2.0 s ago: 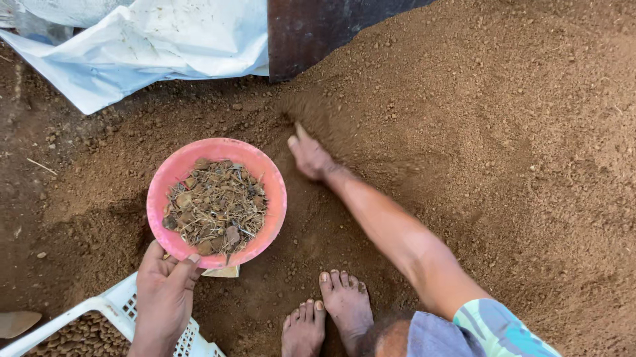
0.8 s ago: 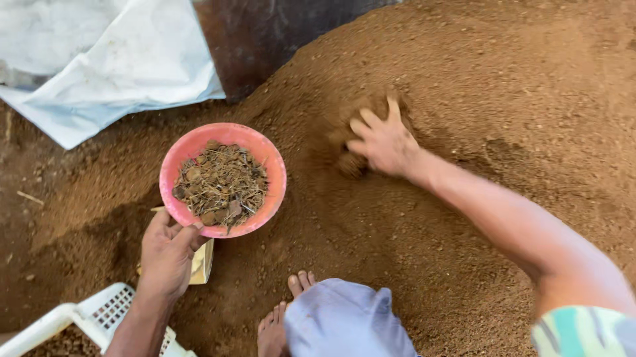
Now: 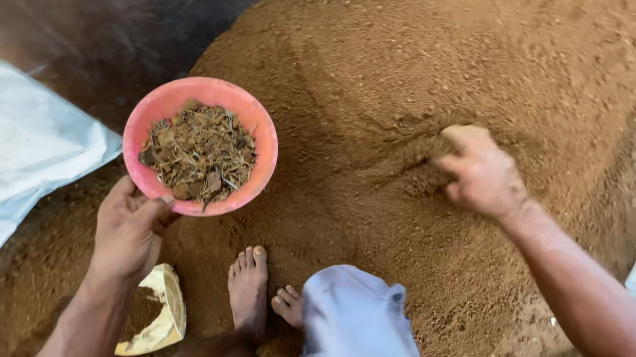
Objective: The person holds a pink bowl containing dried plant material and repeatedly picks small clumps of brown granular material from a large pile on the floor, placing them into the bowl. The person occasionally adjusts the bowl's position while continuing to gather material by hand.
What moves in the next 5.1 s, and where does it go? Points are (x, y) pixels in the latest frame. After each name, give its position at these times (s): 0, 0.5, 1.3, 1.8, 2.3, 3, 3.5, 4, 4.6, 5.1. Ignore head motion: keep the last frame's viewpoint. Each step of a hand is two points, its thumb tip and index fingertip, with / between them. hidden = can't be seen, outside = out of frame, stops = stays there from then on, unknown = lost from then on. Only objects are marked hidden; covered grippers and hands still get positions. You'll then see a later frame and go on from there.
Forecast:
pink plastic bowl of dried plant debris: (200, 147) (269, 103) (301, 99) (305, 85) (320, 95) (320, 91) (313, 96) (315, 101) (305, 100) (307, 95)
left hand: (167, 197)/(165, 176) (231, 148)/(230, 123) (256, 132)/(254, 114) (261, 120)/(263, 96) (276, 126)/(278, 105) (279, 124)/(280, 104) (272, 129)/(271, 108) (274, 132)/(274, 115) (265, 129)/(265, 113) (267, 127)/(266, 109)
right hand: (450, 176)/(434, 161) (606, 119)/(589, 113) (475, 93)/(468, 91) (464, 94)/(461, 95) (502, 76)/(499, 79) (467, 50)/(464, 56) (444, 50)/(444, 53) (390, 27)/(384, 26) (376, 28)/(380, 30) outside/(401, 3)

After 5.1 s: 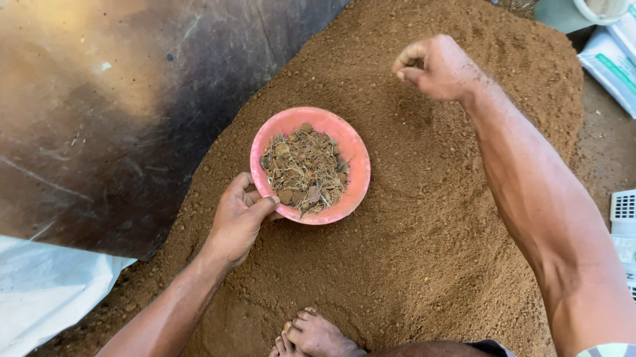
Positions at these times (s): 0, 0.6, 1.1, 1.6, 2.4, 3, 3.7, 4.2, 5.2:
pink plastic bowl of dried plant debris: (310, 166) (317, 167) (349, 177) (406, 233) (442, 265) (453, 268) (451, 264) (444, 263) (347, 190)
left hand: (274, 200)/(273, 181) (280, 199)/(280, 180) (312, 209)/(312, 186) (364, 254)/(368, 232) (398, 278)/(401, 261) (412, 277)/(414, 262) (411, 273)/(413, 259) (404, 272)/(408, 256) (305, 214)/(306, 183)
right hand: (397, 76)/(390, 78) (405, 100)/(405, 103) (441, 135)/(437, 130) (504, 232)/(506, 231) (526, 240)/(522, 240) (521, 243)/(522, 245) (522, 245)/(520, 241) (568, 231)/(571, 225) (397, 97)/(414, 64)

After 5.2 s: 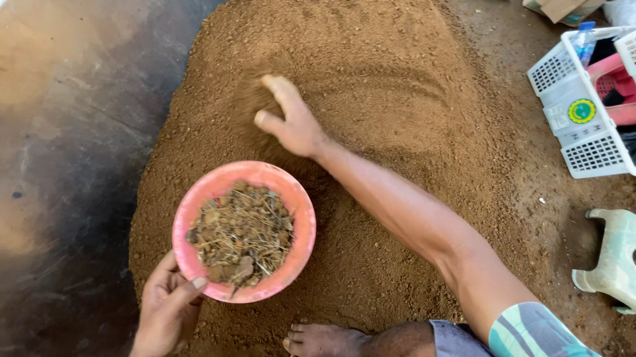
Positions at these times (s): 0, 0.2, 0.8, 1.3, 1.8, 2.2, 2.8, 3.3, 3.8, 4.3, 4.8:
pink plastic bowl of dried plant debris: (244, 232) (220, 226) (245, 227) (269, 230) (296, 228) (305, 221) (299, 229) (296, 248) (246, 297) (237, 305) (237, 296)
left hand: (200, 282)/(198, 243) (176, 278)/(174, 239) (204, 272)/(203, 242) (229, 271)/(228, 243) (256, 265)/(256, 243) (265, 257)/(265, 237) (259, 267)/(259, 242) (256, 282)/(255, 258) (201, 338)/(204, 308) (196, 343)/(199, 312) (197, 339)/(199, 311)
right hand: (260, 118)/(264, 77) (296, 197)/(274, 176) (415, 76)/(411, 85) (407, 94)/(404, 95) (392, 105)/(391, 105) (391, 98)/(391, 101) (386, 139)/(384, 139) (350, 191)/(337, 192) (312, 130)/(321, 61) (234, 91)/(225, 38) (388, 12)/outside

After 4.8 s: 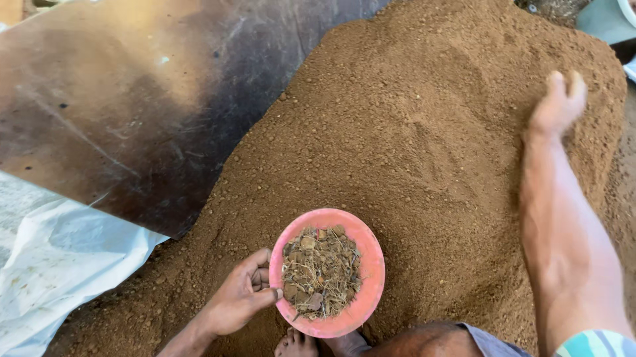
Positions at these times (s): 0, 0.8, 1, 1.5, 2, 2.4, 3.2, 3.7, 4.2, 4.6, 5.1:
pink plastic bowl of dried plant debris: (327, 273) (339, 278) (339, 279) (338, 276) (337, 278) (338, 272) (340, 253) (336, 251) (336, 247) (334, 248) (331, 242)
left hand: (281, 295)/(288, 270) (292, 296)/(300, 271) (294, 297)/(301, 274) (292, 293)/(299, 271) (291, 293)/(301, 269) (294, 290)/(301, 267) (295, 275)/(300, 252) (291, 274)/(297, 252) (293, 271)/(298, 247) (291, 271)/(294, 251) (289, 266)/(293, 244)
right hand: (555, 77)/(574, 70) (325, 149)/(314, 103) (367, 193)/(354, 178) (415, 149)/(405, 131) (355, 163)/(346, 137) (471, 55)/(460, 50) (409, 97)/(409, 98) (407, 93)/(405, 97) (394, 89)/(393, 92) (392, 87)/(394, 89) (397, 88)/(396, 89)

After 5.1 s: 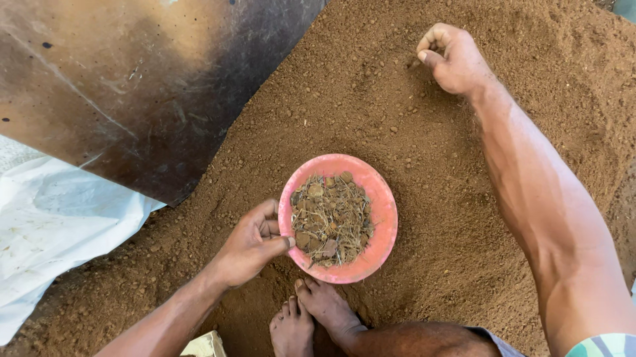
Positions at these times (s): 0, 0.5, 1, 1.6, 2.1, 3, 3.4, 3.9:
pink plastic bowl of dried plant debris: (338, 218) (329, 206) (305, 210) (287, 215) (283, 210) (289, 210) stops
left hand: (292, 240)/(298, 218) (282, 234)/(286, 212) (262, 239)/(266, 214) (244, 243)/(246, 220) (242, 240)/(243, 216) (247, 239)/(248, 218) stops
right hand: (419, 55)/(418, 56) (384, 121)/(378, 118) (385, 121)/(383, 115) (309, 114)/(302, 114) (303, 113)/(298, 105) (317, 91)/(311, 89) (317, 68)/(312, 65) (319, 74)/(320, 76)

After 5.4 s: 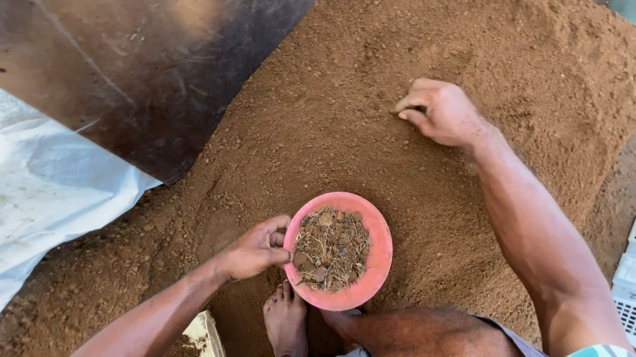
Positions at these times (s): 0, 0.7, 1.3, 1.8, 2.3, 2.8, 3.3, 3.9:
pink plastic bowl of dried plant debris: (338, 251) (353, 232) (376, 250) (397, 256) (444, 243) (486, 241) (505, 234) (491, 216)
left hand: (290, 258)/(306, 234) (308, 243)/(318, 218) (335, 253)/(346, 224) (353, 255)/(360, 225) (398, 242)/(405, 220) (439, 239)/(448, 217) (459, 231)/(467, 215) (446, 220)/(450, 202)
right hand: (403, 117)/(400, 111) (394, 207)/(377, 207) (611, 176)/(609, 165) (569, 137)/(567, 134) (597, 179)/(599, 174) (632, 189)/(631, 184) (633, 189)/outside (574, 159)/(574, 155)

